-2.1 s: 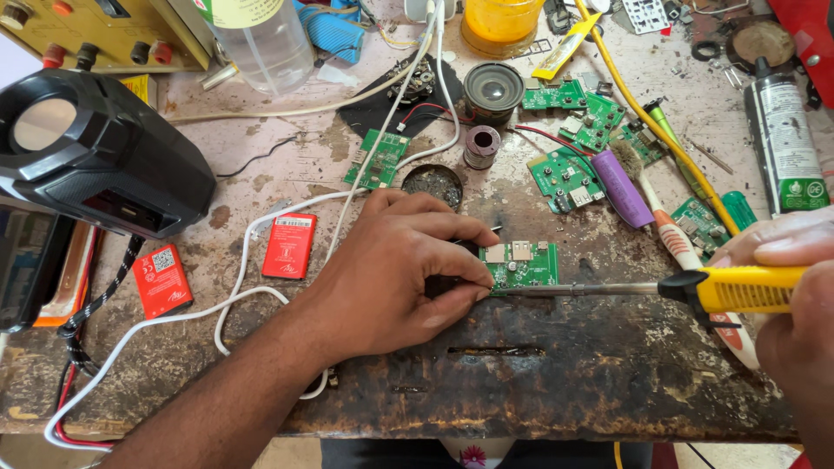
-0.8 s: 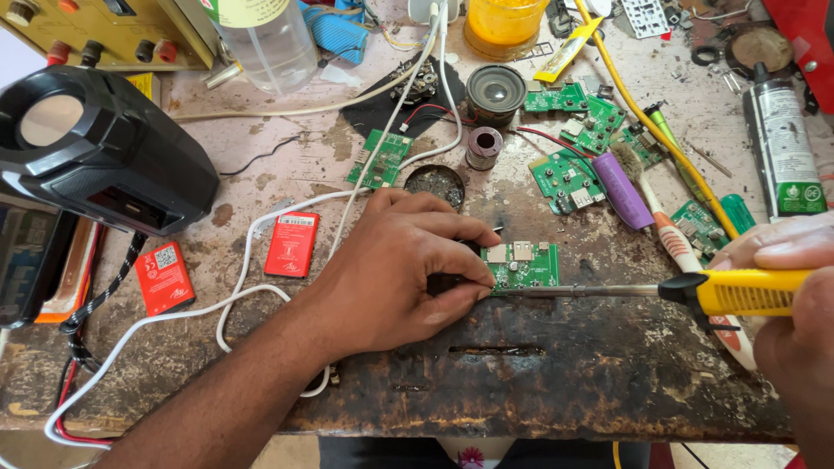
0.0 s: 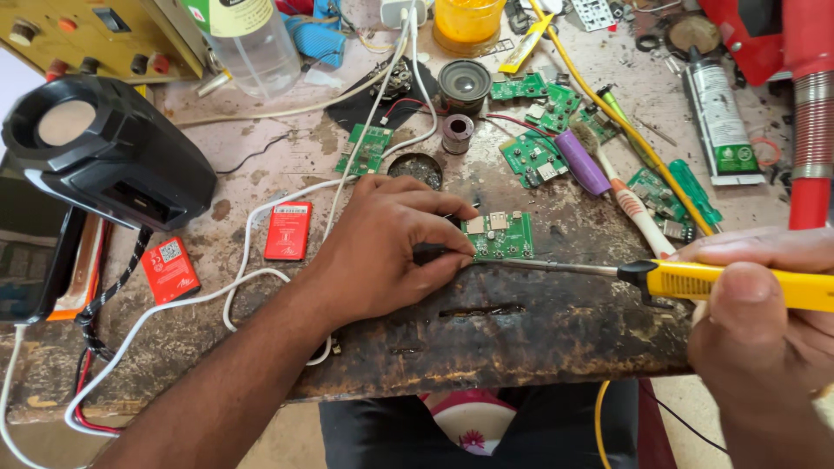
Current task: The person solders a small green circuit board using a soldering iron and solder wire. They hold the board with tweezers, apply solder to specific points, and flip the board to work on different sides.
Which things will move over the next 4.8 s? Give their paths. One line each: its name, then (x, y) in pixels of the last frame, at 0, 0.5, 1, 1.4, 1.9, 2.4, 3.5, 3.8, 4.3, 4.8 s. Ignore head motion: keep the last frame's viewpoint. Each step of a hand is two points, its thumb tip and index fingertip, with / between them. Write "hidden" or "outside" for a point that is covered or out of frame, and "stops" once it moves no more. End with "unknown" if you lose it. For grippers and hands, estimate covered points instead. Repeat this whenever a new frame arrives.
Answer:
yellow soldering iron: (678, 280) (696, 294) (740, 287) (792, 232) (682, 202) (658, 193) (744, 222) (749, 269) (734, 291) (716, 301)
small green circuit board: (499, 237) (503, 236) (506, 235) (512, 238) (560, 224) (546, 185) (491, 168) (494, 170) (476, 167) (471, 172)
left hand: (455, 267)/(462, 256) (457, 267)/(467, 256) (467, 271)/(468, 252) (478, 275)/(484, 212) (504, 248)/(499, 153) (511, 185)/(514, 142) (501, 159)/(502, 142) (507, 161)/(519, 151) (491, 151)/(509, 137) (495, 160)/(505, 149)
right hand: (746, 288)/(724, 281) (767, 293)/(725, 289) outside/(766, 286) (759, 268)/(777, 245) (545, 280)/(635, 239) (522, 259)/(606, 215) (743, 270)/(773, 220) (758, 297)/(775, 264) (772, 296)/(756, 275) (773, 290)/(752, 267)

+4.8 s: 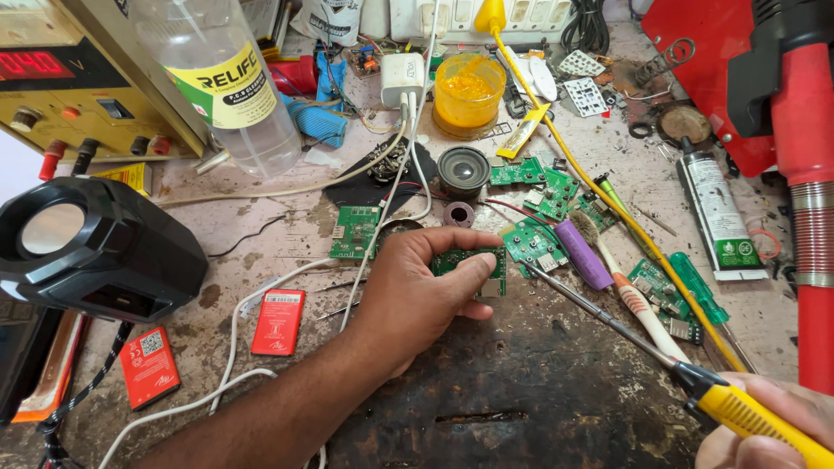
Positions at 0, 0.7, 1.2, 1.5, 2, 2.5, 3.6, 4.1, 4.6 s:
yellow soldering iron: (730, 405) (728, 406) (747, 388) (734, 404) (679, 414) (657, 405) (635, 405) stops
small green circuit board: (469, 271) (472, 271) (472, 264) (484, 262) stops
left hand: (494, 261)/(503, 248) (498, 270)/(508, 250) (493, 272)/(503, 238) (507, 278)/(496, 245) (493, 271)/(495, 241) stops
right hand: (790, 400)/(763, 367) (763, 380)/(704, 387) (771, 404)/(751, 372) (767, 388)/(723, 362) (727, 408)/(686, 387) (684, 439)/(691, 392) (633, 425)/(673, 395) (637, 416)/(673, 394) (640, 420)/(672, 394)

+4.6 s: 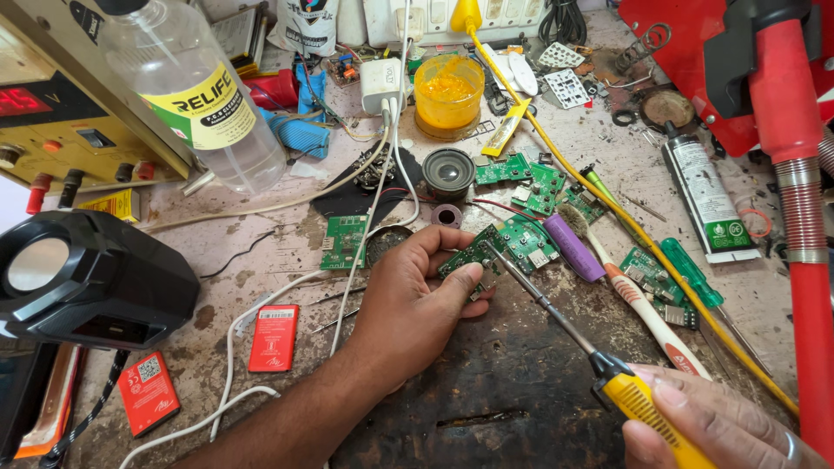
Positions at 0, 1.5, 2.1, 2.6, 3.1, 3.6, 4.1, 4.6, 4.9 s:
yellow soldering iron: (629, 395) (625, 390) (626, 398) (623, 394) (622, 391) (620, 392) (634, 403) (710, 378) (676, 379)
left hand: (477, 269)/(478, 249) (478, 272)/(478, 252) (479, 272)/(479, 253) (479, 271)/(480, 253) (479, 272)/(480, 253) (478, 268)/(479, 250) (478, 268)/(479, 249) (480, 273)/(490, 225) (477, 273)/(485, 222)
right hand: (633, 410)/(662, 381) (627, 403)/(660, 378) (628, 419)/(663, 380) (625, 415)/(657, 375) (627, 411)/(662, 375) (629, 419)/(655, 373) (635, 418)/(667, 386) (701, 399)/(727, 376) (689, 395)/(706, 375)

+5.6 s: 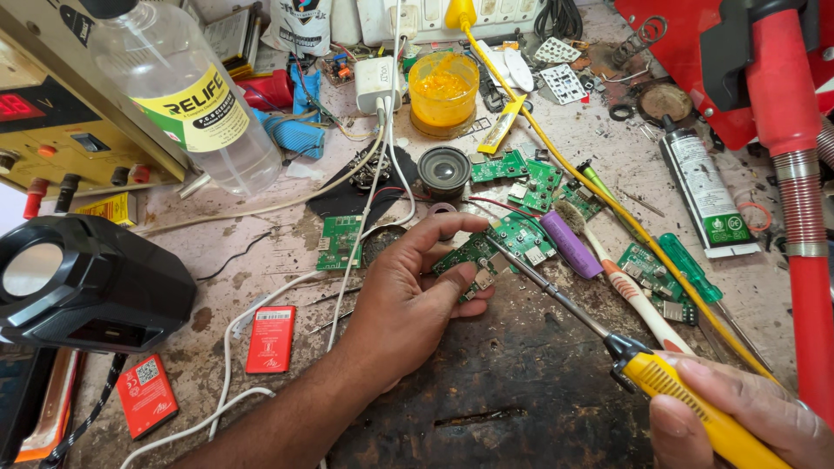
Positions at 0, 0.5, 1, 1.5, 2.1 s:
yellow soldering iron: (652, 375) (648, 373) (684, 381) (721, 362) (598, 300)
small green circuit board: (470, 263) (469, 262) (473, 266) (481, 314) (477, 319)
metal tweezers: (338, 305) (338, 305) (338, 305) (369, 292) (404, 279)
left hand: (472, 272)/(485, 226) (468, 270)/(483, 226) (475, 279)/(484, 241) (477, 302)/(480, 283) (405, 307)/(381, 274)
right hand: (659, 387)/(679, 370) (658, 388)/(679, 370) (698, 393)/(717, 374) (753, 404)/(767, 371) (557, 370)/(569, 328)

